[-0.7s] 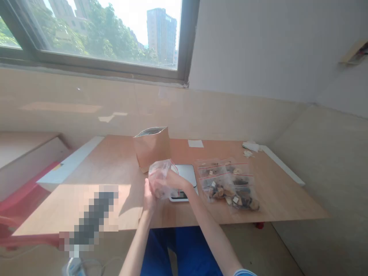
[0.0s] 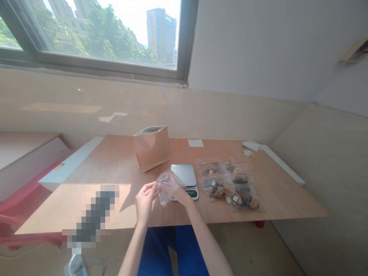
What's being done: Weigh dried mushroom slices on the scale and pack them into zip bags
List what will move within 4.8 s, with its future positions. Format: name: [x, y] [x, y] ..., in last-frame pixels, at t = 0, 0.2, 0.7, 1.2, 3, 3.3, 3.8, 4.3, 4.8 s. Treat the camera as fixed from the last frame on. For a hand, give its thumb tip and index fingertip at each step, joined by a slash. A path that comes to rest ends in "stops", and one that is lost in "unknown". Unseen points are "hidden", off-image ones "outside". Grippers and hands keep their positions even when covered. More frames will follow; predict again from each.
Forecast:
clear zip bag: [166, 188] [166, 189] [159, 184] [158, 190] [155, 190] [154, 189] [164, 190] [160, 188] [157, 190]
small dark mushroom slice: hidden [165, 185] [168, 179] [173, 148] hidden hidden hidden hidden hidden
small dark mushroom slice: hidden hidden hidden hidden [146, 204] [145, 204] [154, 201] [150, 199] [151, 196]
left hand: [158, 183]/[157, 182] [156, 183]/[155, 186] [149, 187]/[145, 183] [144, 196]/[149, 186] [148, 176]/[147, 179] [145, 171]/[144, 175] [156, 191]/[159, 188] [151, 189]/[154, 183] [149, 197]/[148, 187]

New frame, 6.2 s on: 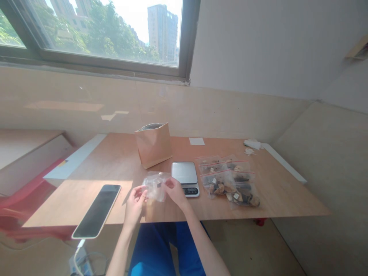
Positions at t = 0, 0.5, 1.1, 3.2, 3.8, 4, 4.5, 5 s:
small dark mushroom slice: [159, 185] [169, 129] hidden hidden hidden hidden hidden hidden
left hand: [149, 190]/[146, 188] [163, 189]/[166, 180] [116, 195]/[87, 200] [94, 200]/[95, 200] [105, 201]/[93, 198] [104, 203]/[94, 198] [95, 212]/[92, 199] unknown
right hand: [162, 184]/[163, 185] [170, 130]/[170, 130] [158, 125]/[157, 131] [224, 169]/[225, 174] [227, 172]/[228, 176] [228, 172]/[229, 177] [230, 173]/[230, 177] [219, 172]/[220, 177]

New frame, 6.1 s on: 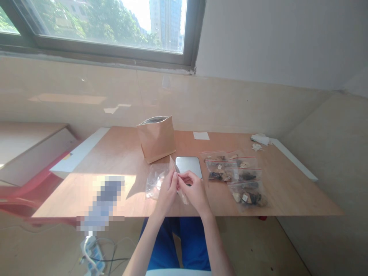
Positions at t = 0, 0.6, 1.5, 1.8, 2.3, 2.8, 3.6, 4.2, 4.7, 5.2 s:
clear zip bag of dried mushrooms: [178, 178] [186, 177] [174, 190] [171, 193] [166, 189] [161, 180] [157, 180] stops
handful of dark mushroom slices: hidden hidden hidden [175, 186] [170, 184] [173, 153] [152, 119] [146, 126] hidden hidden
left hand: [177, 172]/[178, 181] [168, 174]/[168, 185] [162, 172]/[172, 172] [168, 175]/[173, 175] unknown
right hand: [178, 176]/[177, 179] [200, 168]/[203, 171] [172, 193]/[163, 188] [169, 197]/[171, 194] [164, 188]/[161, 188] [170, 149]/[170, 155] [152, 118]/[154, 121] [149, 127]/[151, 128] [143, 125]/[148, 129] [145, 116]/[152, 124]

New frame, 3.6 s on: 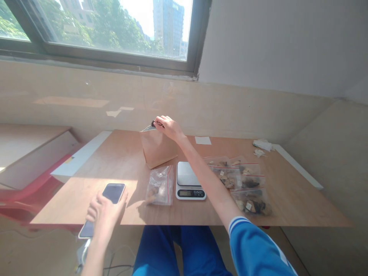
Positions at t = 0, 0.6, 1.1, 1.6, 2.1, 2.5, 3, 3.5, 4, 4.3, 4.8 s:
smartphone: [105, 208] [106, 207] [102, 212] [104, 211] [111, 205] [137, 209] [143, 208] [140, 206] [139, 206] [138, 206] [129, 201]
handful of dark mushroom slices: [155, 124] [149, 131] hidden hidden hidden hidden hidden hidden hidden hidden hidden
left hand: [126, 190]/[98, 192] [119, 198]/[94, 204] [105, 211]/[99, 198] [110, 203]/[97, 199] [124, 205]/[99, 197] [149, 219]/[122, 199] [153, 219]/[128, 197] [153, 213]/[124, 196] [147, 216]/[123, 199] [145, 215]/[122, 198] [140, 206]/[114, 195]
right hand: [155, 123]/[157, 126] [153, 132]/[154, 133] [147, 130]/[151, 134] [149, 121]/[156, 129] [151, 114]/[158, 129] [150, 121]/[157, 127] [168, 133]/[158, 138] [149, 189]/[148, 180] [142, 222]/[143, 192] [142, 220]/[142, 190] [160, 203]/[160, 193]

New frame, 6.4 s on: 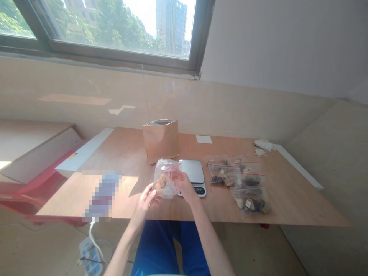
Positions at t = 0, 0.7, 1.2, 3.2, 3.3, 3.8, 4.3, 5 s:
clear zip bag of dried mushrooms: [167, 179] [168, 183] [164, 181] [167, 178] [167, 177] [155, 173] [155, 177] [156, 179]
left hand: [157, 188]/[158, 182] [160, 190]/[159, 181] [156, 183]/[154, 186] [159, 178]/[157, 180] [158, 179]/[157, 180] [146, 177]/[142, 179] [144, 183]/[141, 184] [145, 185]/[143, 185]
right hand: [167, 176]/[163, 174] [157, 190]/[157, 181] [162, 183]/[165, 181] [162, 173]/[163, 177] [162, 174]/[163, 178] [168, 172]/[168, 176] [160, 119]/[160, 123] unknown

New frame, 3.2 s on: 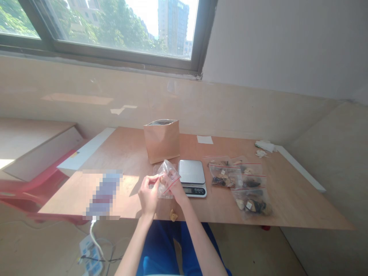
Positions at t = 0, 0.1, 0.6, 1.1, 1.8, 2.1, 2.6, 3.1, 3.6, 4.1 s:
clear zip bag of dried mushrooms: [167, 178] [167, 177] [156, 173] [156, 177] [157, 179] [157, 179] [156, 175] [162, 178] [172, 180] [172, 180]
left hand: [159, 178]/[158, 180] [159, 179]/[158, 180] [146, 177]/[143, 179] [144, 183]/[142, 184] [146, 185]/[144, 184] [146, 185]/[144, 184] [147, 185]/[143, 183] [151, 184]/[147, 186] [158, 186]/[152, 188] [158, 187]/[153, 188]
right hand: [163, 173]/[164, 177] [162, 174]/[164, 178] [168, 172]/[168, 176] [161, 119]/[161, 123] unknown

